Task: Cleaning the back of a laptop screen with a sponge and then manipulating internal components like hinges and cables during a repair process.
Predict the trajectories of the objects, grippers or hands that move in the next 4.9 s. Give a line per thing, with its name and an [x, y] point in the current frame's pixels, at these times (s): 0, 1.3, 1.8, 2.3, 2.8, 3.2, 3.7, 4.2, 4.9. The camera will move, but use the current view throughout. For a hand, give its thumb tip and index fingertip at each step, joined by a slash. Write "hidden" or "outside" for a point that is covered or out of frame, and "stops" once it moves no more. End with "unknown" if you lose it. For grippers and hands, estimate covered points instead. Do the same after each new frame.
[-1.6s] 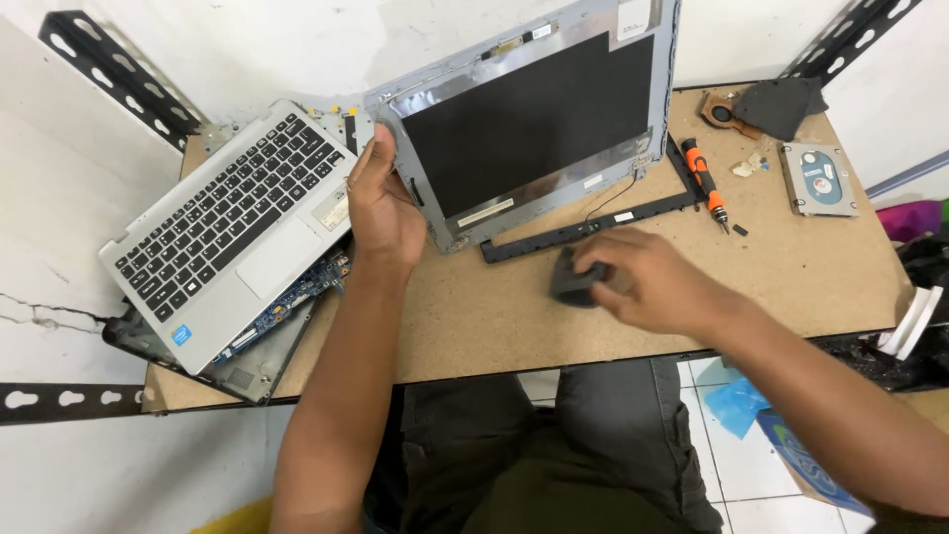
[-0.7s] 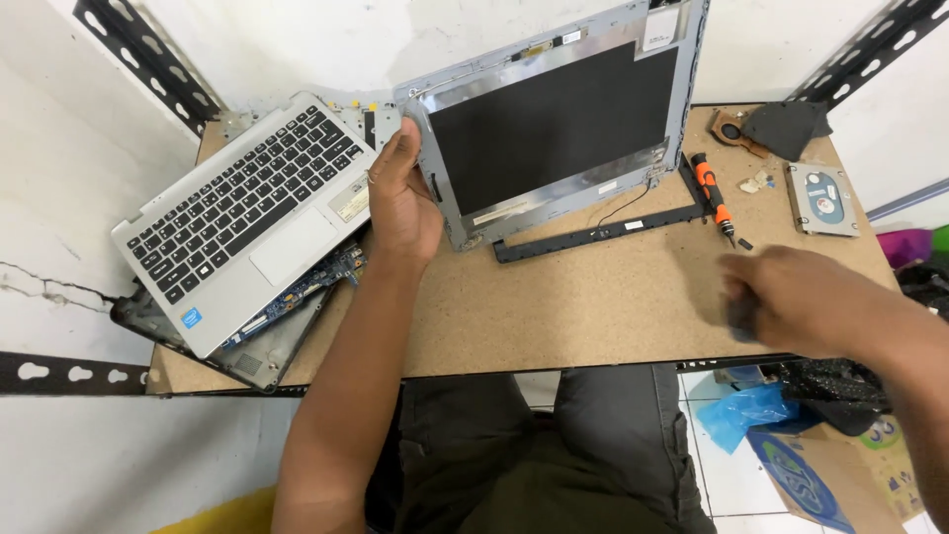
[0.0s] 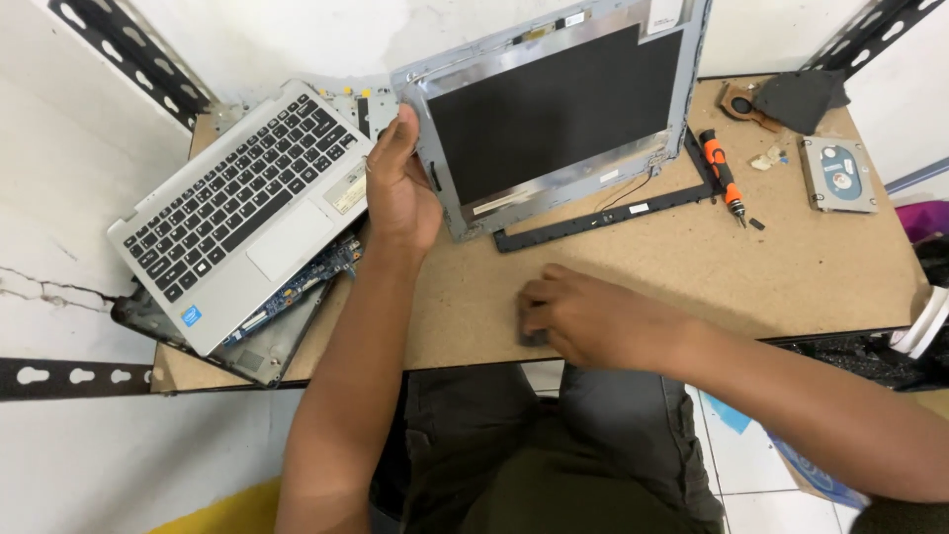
dark gray sponge: [531, 323] [512, 345] [697, 312] [718, 270] [717, 270] [765, 341] [626, 329] [792, 317] [677, 239]
gray laptop screen cover with black panel: [553, 116] [555, 119] [557, 118] [557, 122] [555, 118] [556, 121] [562, 124] [565, 130] [562, 134]
left hand: [400, 112]/[423, 112] [402, 118]/[420, 122] [412, 116]/[416, 143] [415, 118]/[423, 126] [414, 118]/[426, 112] [415, 122]/[423, 112] [410, 122]/[425, 124] [415, 127]/[419, 108] [414, 139]/[414, 119]
right hand: [543, 322]/[529, 338] [501, 361]/[513, 355] [718, 332]/[714, 331] [708, 274]/[716, 270] [708, 283]/[706, 294] [767, 369]/[784, 358] [624, 352]/[620, 343] [781, 331]/[785, 335] [690, 260]/[682, 251]

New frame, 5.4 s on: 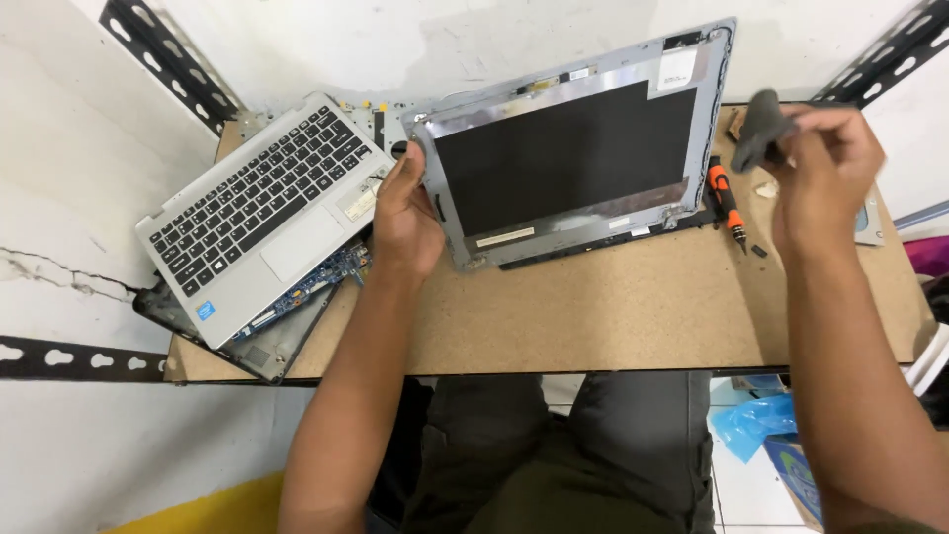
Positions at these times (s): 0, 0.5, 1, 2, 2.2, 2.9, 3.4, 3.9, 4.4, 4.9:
dark gray sponge: [759, 129] [743, 110] hidden hidden hidden [698, 136] [683, 164] [657, 159] [647, 149] [633, 140]
gray laptop screen cover with black panel: [568, 157] [576, 169] [580, 206] [576, 107] [556, 101] [612, 238] [587, 266] [575, 260] stops
left hand: [413, 147]/[441, 135] [424, 142]/[445, 138] [434, 155]/[439, 148] [402, 95]/[420, 88] [392, 75]/[407, 70] [480, 177]/[485, 181] [475, 203]/[481, 202] [475, 224]/[456, 201] [472, 243]/[448, 206] [470, 246]/[449, 202]
right hand: [791, 131]/[796, 129] [752, 128]/[746, 115] [724, 133]/[734, 149] [683, 150]/[686, 142] [690, 157]/[692, 151] [712, 148]/[705, 125] [711, 147]/[688, 142] [679, 156]/[669, 136] [677, 150]/[672, 133] [670, 147]/[668, 137]

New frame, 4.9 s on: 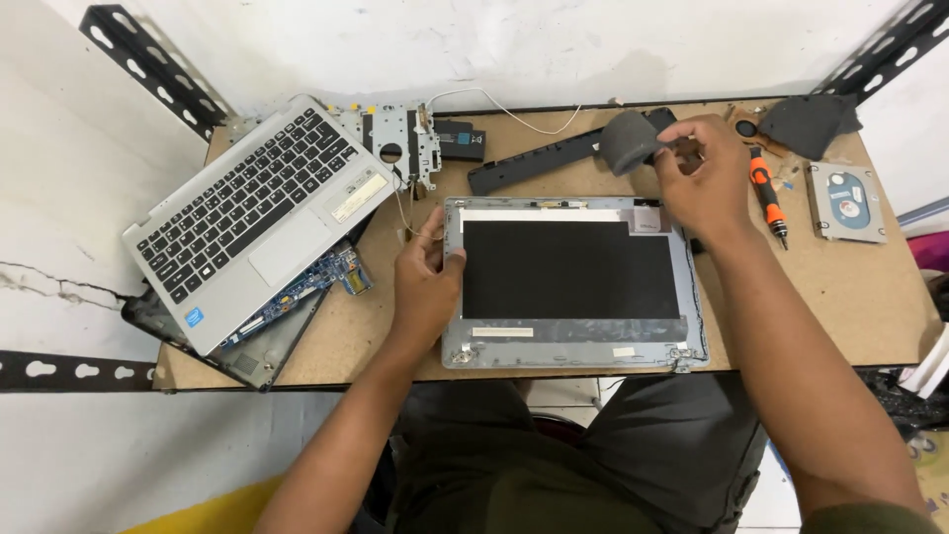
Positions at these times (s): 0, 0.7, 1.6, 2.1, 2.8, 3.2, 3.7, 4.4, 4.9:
dark gray sponge: [629, 141] [623, 159] [598, 157] stops
silver laptop keyboard panel: [259, 220] [259, 220] [260, 216] [237, 186] [237, 184] [250, 184] [256, 212] [267, 217] [269, 215]
metal hinge with long bracket: hidden hidden hidden hidden hidden [326, 213] [474, 258] [685, 283] [690, 295]
left hand: [462, 252]/[440, 208] [460, 268]/[419, 217] [355, 221]/[351, 210] [312, 171]/[308, 161] [305, 171]/[301, 162] [308, 178]/[308, 164] [346, 212]/[343, 198] [388, 223]/[387, 213] [579, 345]/[579, 316]
right hand: [667, 147]/[665, 137] [649, 189]/[652, 180] [565, 153]/[576, 145] [364, 256]/[358, 247] [263, 279]/[276, 272] [316, 268]/[327, 275] [498, 339]/[493, 337] [696, 375]/[692, 376] [700, 382]/[697, 380]

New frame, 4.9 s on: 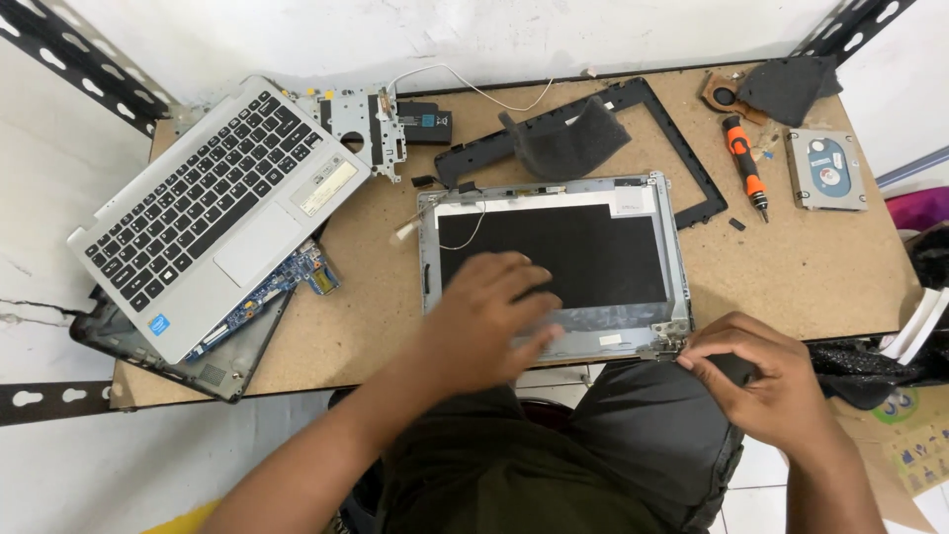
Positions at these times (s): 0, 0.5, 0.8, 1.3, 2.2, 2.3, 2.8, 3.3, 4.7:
gray laptop screen cover with black panel: [555, 258] [542, 251] [529, 238] stops
metal hinge with long bracket: [670, 274] [663, 255] [649, 234] [644, 233] [644, 245] stops
left hand: [557, 333]/[557, 303] [550, 344]/[554, 316] [540, 328]/[540, 299] [579, 325]/[591, 305] [625, 325]/[642, 312] [626, 326]/[641, 313] [632, 373]/[645, 308] [645, 354]/[642, 307] [640, 346]/[630, 328]
right hand: [682, 364]/[679, 361] [680, 343]/[681, 338] [669, 320]/[668, 319] [676, 311]/[671, 318] [667, 323]/[668, 318] [672, 305]/[669, 292] [664, 308]/[656, 299] [669, 298]/[660, 293] [623, 167]/[629, 154]

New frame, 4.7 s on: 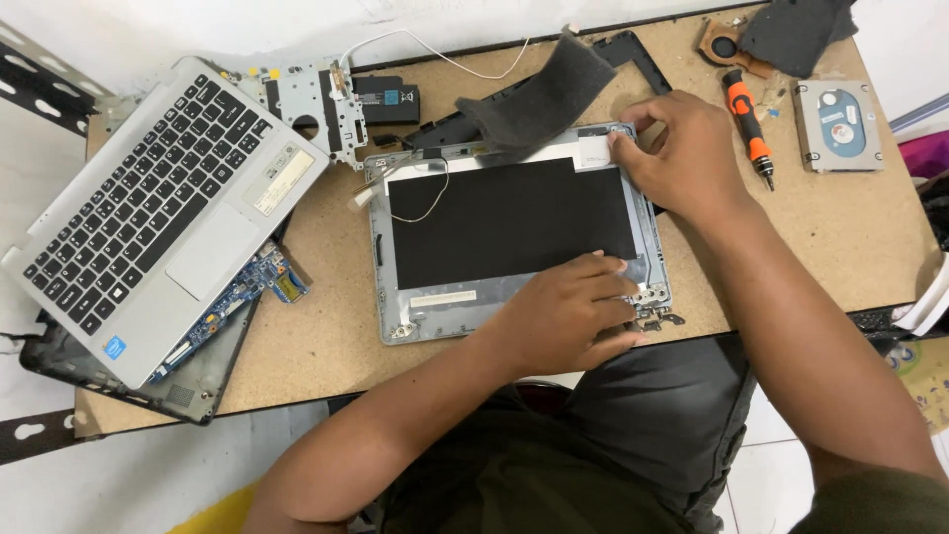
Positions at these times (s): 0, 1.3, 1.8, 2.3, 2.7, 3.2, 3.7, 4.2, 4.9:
metal hinge with long bracket: [641, 228] [645, 228] [643, 226] [643, 224] [642, 225] [643, 225] [648, 224] [659, 188] [723, 126]
left hand: [640, 340]/[629, 320] [635, 340]/[648, 321] [635, 337]/[653, 317] [637, 338]/[652, 320] [639, 334]/[647, 318] [639, 340]/[646, 313] [654, 323]/[651, 318] [632, 311]/[661, 303] [605, 234]/[602, 233]
right hand: [615, 136]/[621, 122] [623, 132]/[625, 131] [627, 129]/[620, 126] [638, 127]/[625, 129] [636, 127]/[629, 131] [635, 125]/[630, 130] [635, 125]/[637, 131] [665, 155]/[670, 204] [615, 223]/[602, 202]

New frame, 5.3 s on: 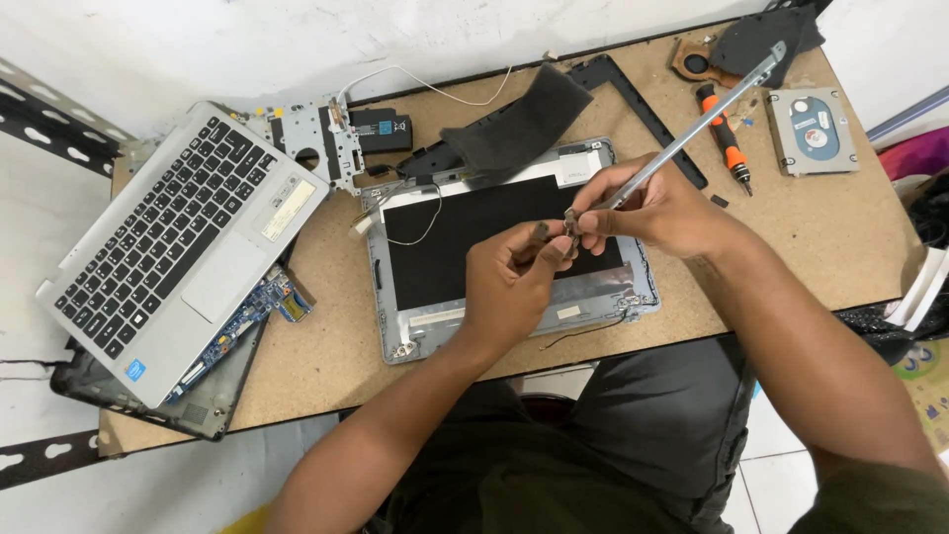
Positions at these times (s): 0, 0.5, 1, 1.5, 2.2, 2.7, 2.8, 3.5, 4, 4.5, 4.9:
metal hinge with long bracket: [673, 145] [661, 152] [646, 113] [532, 139] [449, 177] [562, 211] [557, 218] [553, 253] [550, 250] [483, 325] [547, 247]
left hand: [567, 236]/[571, 224] [573, 239]/[578, 227] [569, 231]/[568, 223] [545, 211]/[553, 207] [520, 200]/[530, 209] [537, 218]/[536, 216] [530, 218]/[526, 247] [531, 247]/[548, 267] [536, 236]/[542, 263] [533, 262]/[551, 289] [530, 253]/[533, 285]
right hand: [580, 227]/[570, 215] [582, 228]/[574, 218] [572, 206]/[561, 200] [556, 251]/[557, 263] [563, 208]/[556, 216] [567, 212]/[551, 212] [571, 205]/[549, 213] [557, 222]/[542, 241] [555, 215]/[543, 238] [572, 239]/[547, 227] [559, 257]/[552, 238]

